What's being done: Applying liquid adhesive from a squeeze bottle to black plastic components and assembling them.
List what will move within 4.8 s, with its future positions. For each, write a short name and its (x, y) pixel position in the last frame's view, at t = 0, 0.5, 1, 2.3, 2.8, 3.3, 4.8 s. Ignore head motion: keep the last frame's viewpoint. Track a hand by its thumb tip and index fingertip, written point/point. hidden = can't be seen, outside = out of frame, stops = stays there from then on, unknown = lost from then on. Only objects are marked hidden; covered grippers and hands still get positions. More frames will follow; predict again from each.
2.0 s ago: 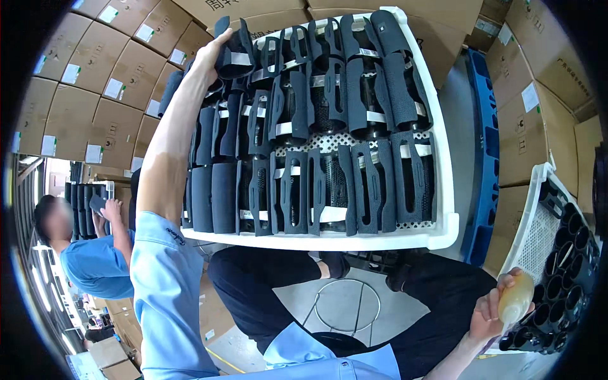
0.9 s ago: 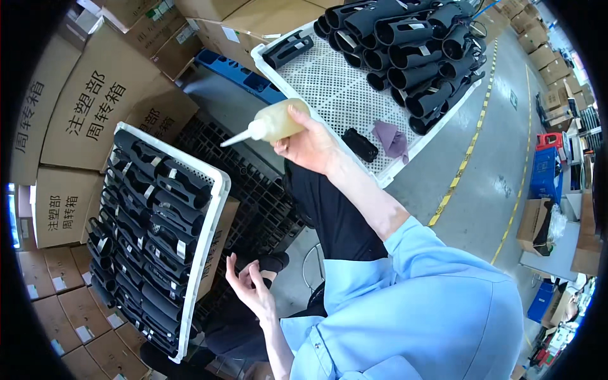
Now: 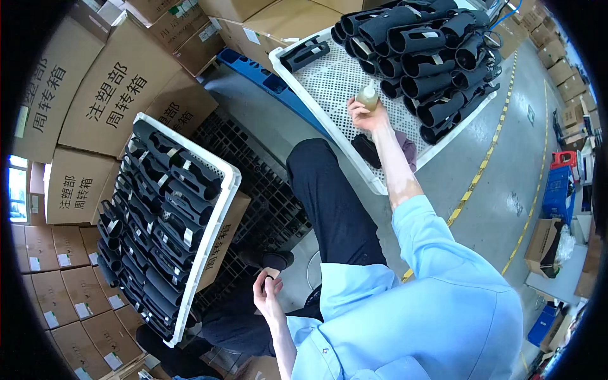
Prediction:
black fabric-covered plastic shell: (305, 55) (305, 55) (308, 56) (161, 286) (161, 279) (161, 277) (179, 262)
left hand: (267, 279)/(265, 273) (281, 272)/(281, 266) (279, 272)/(280, 268) (126, 279)/(147, 256) (130, 274)/(152, 258) (130, 275)/(148, 257) (146, 253)/(167, 244)
right hand: (371, 94)/(353, 94) (309, 79)/(315, 83) (304, 51)/(317, 59) (186, 285)/(171, 268) (190, 282)/(173, 266) (192, 275)/(180, 260) (378, 84)/(360, 91)

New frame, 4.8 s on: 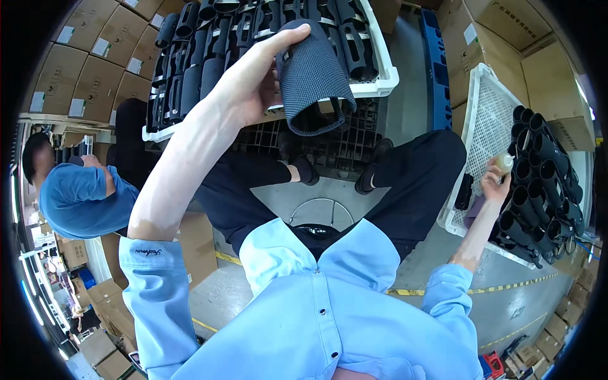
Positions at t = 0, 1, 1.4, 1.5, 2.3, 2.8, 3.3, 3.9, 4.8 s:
glue squeeze bottle: (503, 164) (382, 190) (375, 190) (373, 187) (365, 194) (356, 190) (361, 196) (368, 192) (378, 207)
black fabric-covered plastic shell: (313, 78) (277, 89) (283, 91) (284, 92) (288, 94) (292, 96) (290, 96) (289, 97) (281, 88)
left hand: (306, 31)/(308, 55) (260, 35)/(280, 63) (267, 29)/(288, 63) (269, 28)/(289, 64) (279, 29)/(293, 68) (283, 30)/(298, 70) (283, 29)/(295, 68) (280, 30)/(295, 68) (269, 42)/(283, 69)
right hand: (509, 169)/(496, 156) (378, 220)/(451, 153) (373, 208)/(439, 151) (371, 204)/(435, 149) (355, 209)/(421, 164) (346, 211)/(408, 171) (349, 211)/(411, 172) (353, 206)/(415, 162) (362, 226)/(435, 190)

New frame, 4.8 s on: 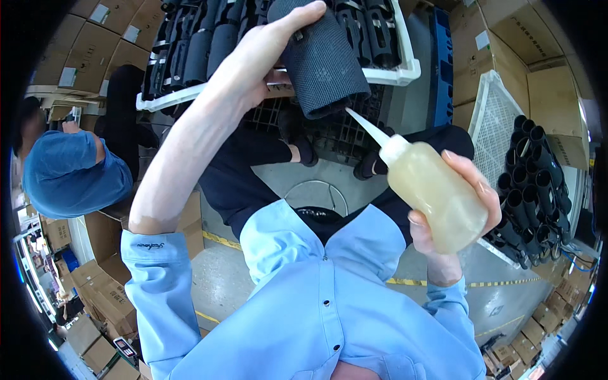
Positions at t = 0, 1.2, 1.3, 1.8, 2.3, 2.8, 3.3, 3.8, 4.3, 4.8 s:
glue squeeze bottle: (433, 193) (484, 143) (486, 143) (469, 123) (480, 128) (465, 118) (490, 162) (514, 257) (473, 274) (466, 261)
black fabric-covered plastic shell: (320, 59) outside outside hidden hidden hidden hidden hidden hidden hidden
white perforated tray of black shells: (513, 174) (513, 174) (513, 174) (513, 174) (513, 174) (513, 174) (513, 174) (513, 174) (513, 174) (498, 180)
left hand: (325, 8)/(319, 41) outside outside outside outside outside (414, 138)/(402, 133) (418, 143)/(411, 138) (459, 152)/(446, 141) (467, 136)/(457, 131)
right hand: (402, 211)/(480, 182) (495, 141)/(479, 116) (495, 141)/(480, 117) (489, 129)/(466, 108) (498, 143)/(479, 120) (484, 129)/(460, 105) (505, 173)/(492, 151) (527, 271)/(529, 236) (481, 281)/(483, 259) (473, 270)/(473, 249)

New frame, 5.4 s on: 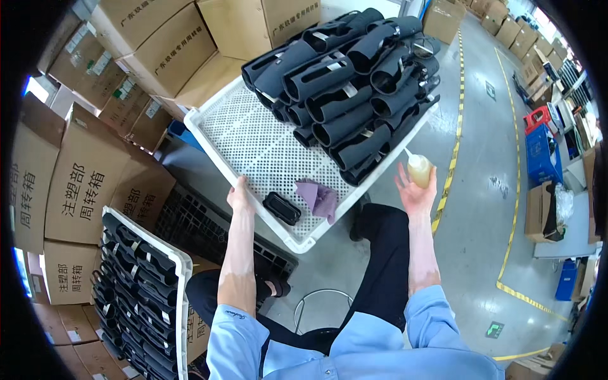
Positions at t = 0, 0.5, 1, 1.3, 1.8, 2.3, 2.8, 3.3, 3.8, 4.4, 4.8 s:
glue squeeze bottle: (419, 170) (412, 164) (396, 179) (391, 182) (391, 179) (397, 177) (424, 153) (427, 140) (423, 137) (415, 189) (415, 212)
white perforated tray of black shells: (313, 131) (313, 136) (311, 146) (302, 158) (297, 160) (298, 161) (295, 148) (295, 157) stops
left hand: (243, 178)/(240, 182) (239, 180)/(239, 184) (221, 193)/(224, 194) (219, 210)/(223, 210) (218, 212)/(226, 211) (223, 213)/(234, 211) (228, 221)/(237, 215) (229, 228)/(236, 222) (229, 227)/(233, 220) (215, 207)/(205, 214) (193, 165)/(180, 160)
right hand: (434, 167)/(416, 159) (425, 161)/(409, 155) (412, 176)/(396, 168) (409, 180)/(391, 171) (406, 175)/(391, 169) (412, 172)/(396, 165) (438, 155)/(423, 144) (439, 145)/(427, 130) (434, 140)/(422, 126) (431, 178)/(407, 167) (427, 203)/(401, 191)

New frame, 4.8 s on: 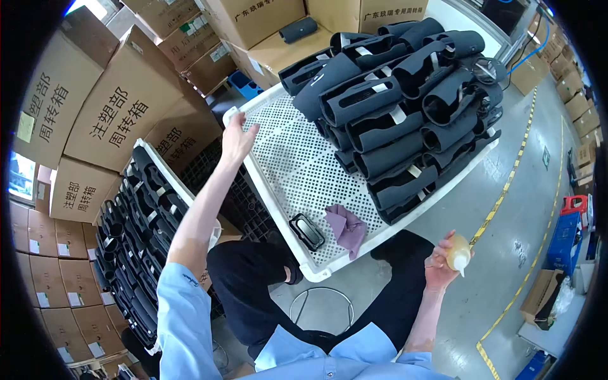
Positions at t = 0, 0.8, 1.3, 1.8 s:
black fabric-covered plastic shell: (298, 29) (298, 29) (298, 29) (329, 17)
left hand: (255, 127)/(241, 116) (282, 45)/(275, 42) (293, 43)/(287, 40) (298, 30)/(295, 33)
right hand: (470, 250)/(454, 230) (465, 251)/(456, 238) (462, 258)/(458, 249) (466, 250)/(458, 239)

